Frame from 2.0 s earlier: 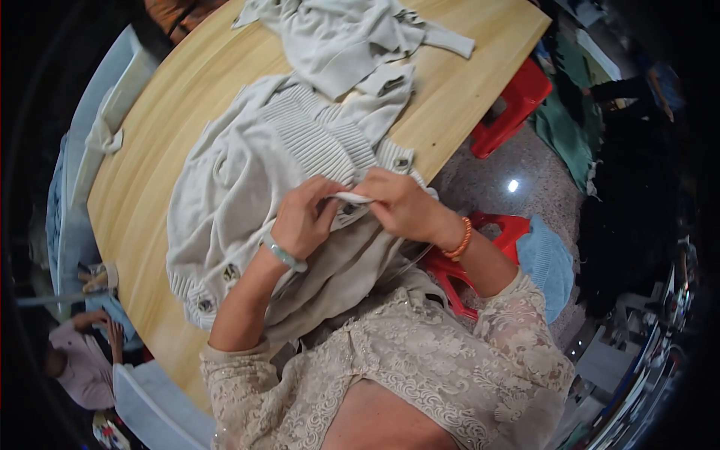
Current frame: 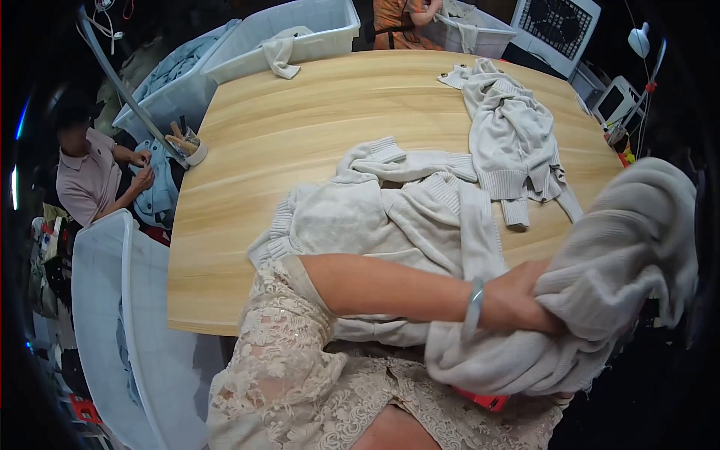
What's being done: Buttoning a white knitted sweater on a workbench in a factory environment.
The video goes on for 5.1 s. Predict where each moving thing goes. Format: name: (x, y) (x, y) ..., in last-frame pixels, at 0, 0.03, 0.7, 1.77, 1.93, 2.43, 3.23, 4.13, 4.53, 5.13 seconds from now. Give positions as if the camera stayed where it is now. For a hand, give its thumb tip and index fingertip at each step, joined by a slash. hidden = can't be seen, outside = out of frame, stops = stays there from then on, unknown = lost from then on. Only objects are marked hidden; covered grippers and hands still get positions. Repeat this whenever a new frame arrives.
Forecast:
white knitted button-up sweater: (377, 225) (377, 225) (377, 225) (362, 251) (367, 243) (371, 225) (396, 246) (376, 247) (365, 244) (364, 237)
left hand: (562, 338)/(589, 277) (550, 340)/(574, 288) (325, 88)/(339, 74) (300, 220)/(297, 207) (288, 192)/(285, 183) (251, 98)/(254, 97) (271, 275)/(265, 254) (298, 274)/(293, 267) (297, 279)/(295, 274) (296, 248)/(293, 236)
right hand: (552, 259)/(553, 248) (551, 278)/(550, 267) (503, 244)/(501, 231) (394, 274)/(395, 228) (415, 265)/(404, 230) (509, 78)/(503, 64) (476, 230)/(475, 234) (509, 241)/(508, 234) (310, 280)/(306, 266) (315, 284)/(313, 272)

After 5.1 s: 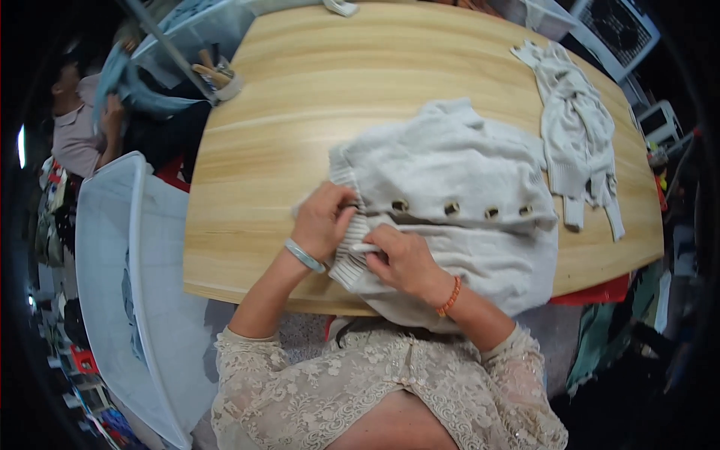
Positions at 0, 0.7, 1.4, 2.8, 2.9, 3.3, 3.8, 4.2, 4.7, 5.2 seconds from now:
white knitted button-up sweater: (444, 214) (448, 210) (452, 216) (466, 224) (466, 226) (466, 224) (455, 212) (452, 206) (454, 212) (463, 221)
left hand: (352, 211)/(351, 197) (370, 251)/(380, 225) (337, 214)/(342, 206) (370, 224)/(387, 222) (368, 225)/(382, 225) (386, 224)/(381, 215) (444, 229)/(444, 226) (450, 247)/(452, 231) (437, 239)/(443, 233) (426, 233)/(420, 224)
right hand: (371, 256)/(371, 243) (388, 248)/(385, 219) (403, 244)/(406, 236) (403, 244)/(401, 232) (398, 249)/(395, 241) (440, 255)/(441, 249) (448, 255)/(451, 245) (454, 250)/(460, 227) (462, 251)/(455, 233) (476, 256)/(480, 251)

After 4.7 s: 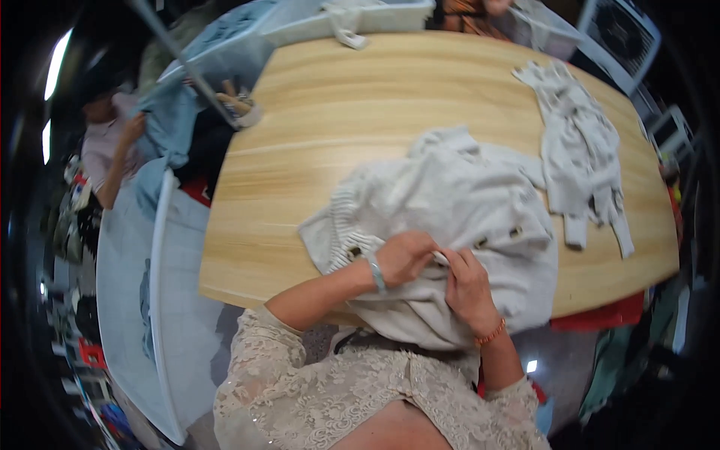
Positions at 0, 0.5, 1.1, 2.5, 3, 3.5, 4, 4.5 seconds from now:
white knitted button-up sweater: (444, 231) (455, 239) (466, 241) (433, 237) (443, 237) (441, 235) (440, 236) (435, 242)
left hand: (429, 256)/(435, 250) (418, 251)/(413, 242) (462, 247)/(461, 246) (462, 264)/(466, 260) (453, 262)/(451, 253) (483, 268)/(482, 262) (496, 271)/(490, 266) (482, 277)/(485, 271)
right hand: (453, 268)/(445, 250) (467, 272)/(472, 267) (460, 271)/(467, 261) (486, 277)/(478, 265) (498, 291)/(499, 284) (487, 294)/(490, 285) (496, 284)/(503, 262) (499, 289)/(495, 269)

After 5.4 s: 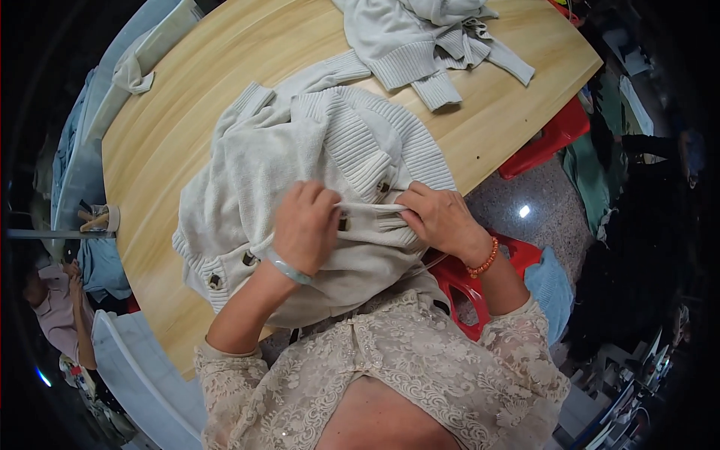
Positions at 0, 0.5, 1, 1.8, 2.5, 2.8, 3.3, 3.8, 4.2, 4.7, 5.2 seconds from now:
white knitted button-up sweater: (309, 202) (305, 195) (309, 197) (305, 206) (306, 202) (287, 207) (254, 244) (481, 207) (460, 190) hidden hidden
white knitted button-up sweater: hidden hidden hidden hidden hidden hidden (205, 270) (205, 270) (205, 270) (205, 270) (266, 242)
left hand: (340, 210)/(340, 198) (384, 190)/(382, 188) (367, 214)/(376, 193) (361, 205)/(371, 199) (370, 203)/(371, 199) (371, 242)/(364, 202) (312, 204)/(267, 153) (481, 286)/(437, 92) (479, 206)/(485, 168) (75, 70)/(81, 52) (229, 286)/(229, 267)
right hand: (402, 216)/(402, 207) (397, 212)/(394, 196) (392, 216)/(389, 190) (395, 213)/(384, 207) (391, 206)/(384, 192) (420, 181)/(409, 167) (405, 180)/(395, 107) (519, 195)/(523, 150) (522, 66)/(515, 49) (430, 148)/(422, 115) (362, 283)/(336, 258)

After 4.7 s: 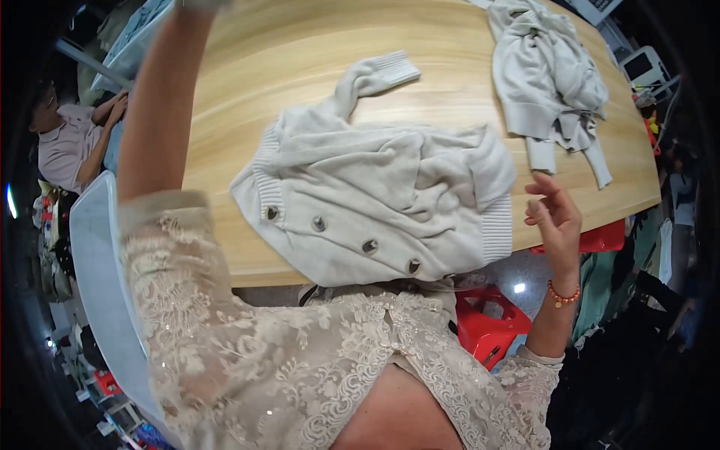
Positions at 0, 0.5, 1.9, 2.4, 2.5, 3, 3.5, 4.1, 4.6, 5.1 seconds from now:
white knitted button-up sweater: (377, 197) (374, 201) (371, 183) (368, 180) (367, 182) (374, 182) (363, 188) (390, 195) (395, 178) (414, 188)
left hand: outside (282, 219)/(295, 202) (275, 165)/(263, 128) (276, 155)/(275, 138) (272, 152)/(272, 142) (259, 183)/(267, 173) (228, 181)/(232, 170) (239, 166)/(239, 157) (276, 146)/(273, 139) (299, 194)/(298, 185)
right hand: (530, 205)/(536, 177) (410, 278)/(405, 246) (435, 362)/(416, 350) (432, 440)/(400, 443) (427, 435)/(402, 438) (447, 418)/(430, 420) (436, 250)/(441, 236) (537, 190)/(540, 183) (496, 136)/(495, 124) (538, 187)/(544, 175)

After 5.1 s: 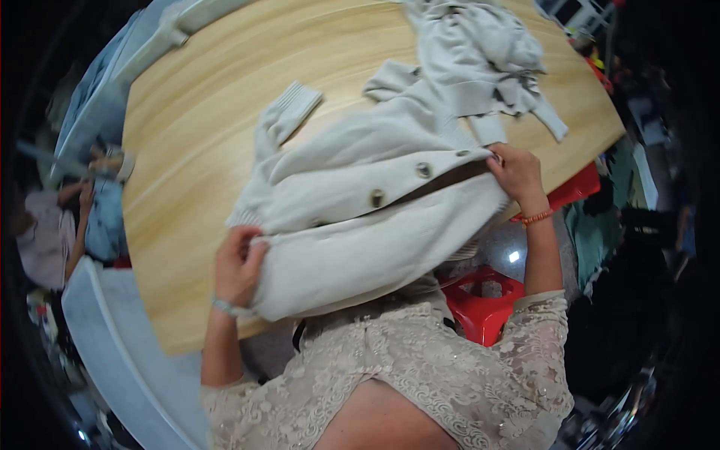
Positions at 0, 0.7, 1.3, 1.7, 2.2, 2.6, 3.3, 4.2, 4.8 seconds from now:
white knitted button-up sweater: (366, 202) (339, 218) (375, 198) (375, 200) (373, 203) (370, 202) (374, 210) (381, 205) (379, 205)
left hand: (256, 242)/(254, 233) (280, 276)/(276, 271) (273, 254)/(269, 247) (265, 246)/(261, 255) (264, 260)/(265, 253) (257, 249)/(261, 246) (259, 249)/(260, 245) (304, 218)/(304, 219) (302, 216)/(300, 222)
right hand: (491, 159)/(493, 146) (298, 278)/(294, 271) (292, 281)/(291, 264) (284, 272)/(280, 251) (285, 270)/(281, 251) (291, 263)/(282, 249) (316, 260)/(317, 254) (325, 244)/(326, 236) (316, 240)/(320, 230)

